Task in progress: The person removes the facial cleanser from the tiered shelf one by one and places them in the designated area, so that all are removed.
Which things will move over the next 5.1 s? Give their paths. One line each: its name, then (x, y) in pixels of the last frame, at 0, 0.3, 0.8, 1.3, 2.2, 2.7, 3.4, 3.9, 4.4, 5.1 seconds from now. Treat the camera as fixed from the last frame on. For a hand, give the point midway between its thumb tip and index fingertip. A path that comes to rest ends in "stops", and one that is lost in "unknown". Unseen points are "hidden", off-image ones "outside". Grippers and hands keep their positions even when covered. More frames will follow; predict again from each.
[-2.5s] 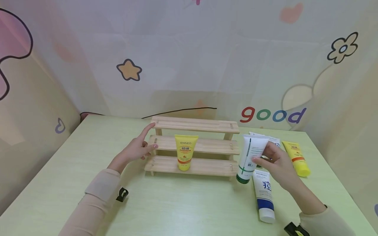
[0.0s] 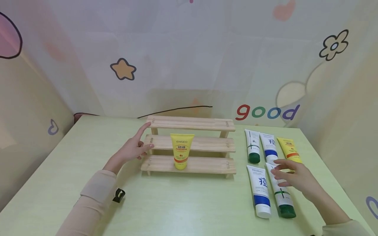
yellow cleanser tube: (181, 151) (181, 151) (181, 151) (181, 151) (181, 151) (183, 151) (222, 152) (265, 155) (303, 164) (307, 193)
right hand: (268, 163) (250, 156) (222, 148) (202, 144) (186, 145) (187, 145) (223, 144) (264, 148) (298, 155) (305, 175)

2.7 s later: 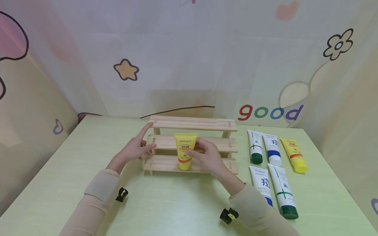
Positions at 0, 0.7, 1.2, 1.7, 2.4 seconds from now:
yellow cleanser tube: (185, 151) (224, 152) (267, 156) (306, 165) (310, 194)
right hand: (189, 145) (225, 144) (267, 148) (301, 156) (308, 176)

